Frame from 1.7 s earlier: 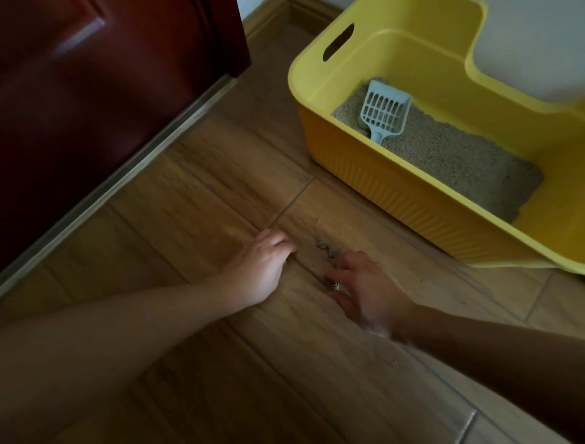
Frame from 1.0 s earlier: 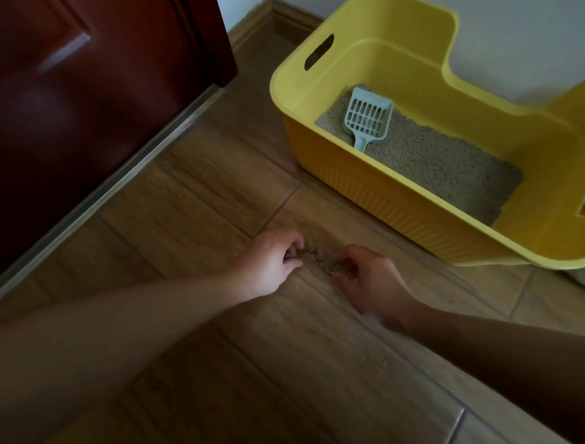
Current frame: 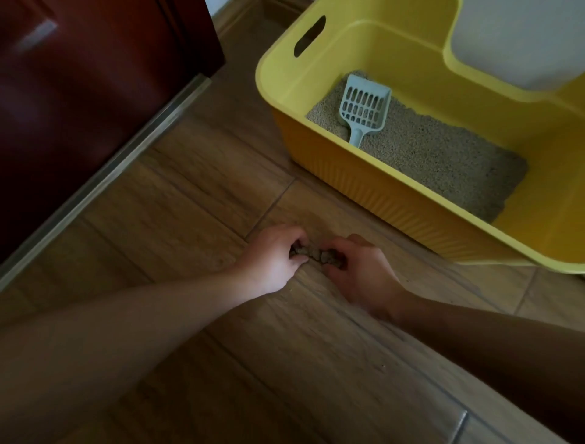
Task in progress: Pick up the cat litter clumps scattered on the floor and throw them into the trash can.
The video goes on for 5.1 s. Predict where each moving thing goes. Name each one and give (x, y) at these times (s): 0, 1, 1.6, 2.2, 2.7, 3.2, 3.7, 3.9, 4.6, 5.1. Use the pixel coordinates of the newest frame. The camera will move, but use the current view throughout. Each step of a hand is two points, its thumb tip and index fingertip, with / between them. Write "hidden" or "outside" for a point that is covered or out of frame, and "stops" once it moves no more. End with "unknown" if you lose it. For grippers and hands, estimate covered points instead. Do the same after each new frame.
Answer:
bunch of grey cat litter clumps: (303, 250) (291, 267) (303, 266) (322, 255) hidden hidden hidden hidden hidden hidden
bunch of grey cat litter clumps: (331, 257) (310, 254) (338, 254) (378, 251) hidden hidden hidden hidden hidden hidden
left hand: (308, 254)/(306, 242) (300, 271)/(297, 266) (316, 270)/(312, 260) (343, 260)/(330, 234) unknown
right hand: (326, 264)/(318, 243) (307, 257)/(299, 255) (329, 257)/(321, 239) (369, 259)/(361, 231) unknown

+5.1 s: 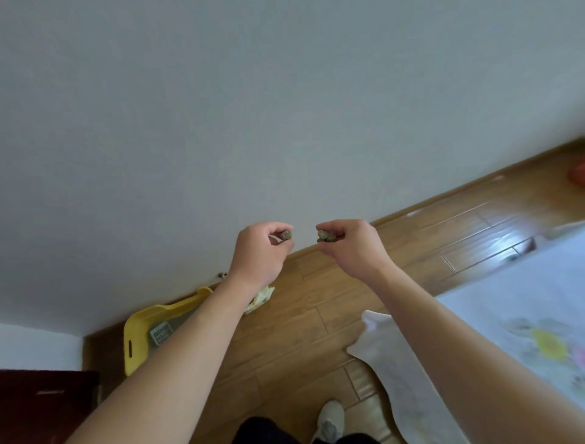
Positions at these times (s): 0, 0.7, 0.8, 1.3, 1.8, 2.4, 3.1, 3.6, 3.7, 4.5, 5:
bunch of grey cat litter clumps: (282, 236) (369, 155) (388, 147) (462, 103) (519, 78) outside outside outside outside outside outside
bunch of grey cat litter clumps: (326, 236) (413, 168) (432, 162) (519, 116) (567, 93) outside outside outside outside outside outside
left hand: (291, 237)/(291, 225) (374, 161)/(378, 154) (392, 153)/(397, 147) (465, 109)/(471, 104) (519, 83)/(528, 78) outside outside outside outside outside outside
right hand: (320, 242)/(317, 225) (405, 167)/(409, 156) (425, 161)/(430, 150) (512, 114)/(515, 106) (560, 92)/(567, 85) outside outside outside outside outside outside

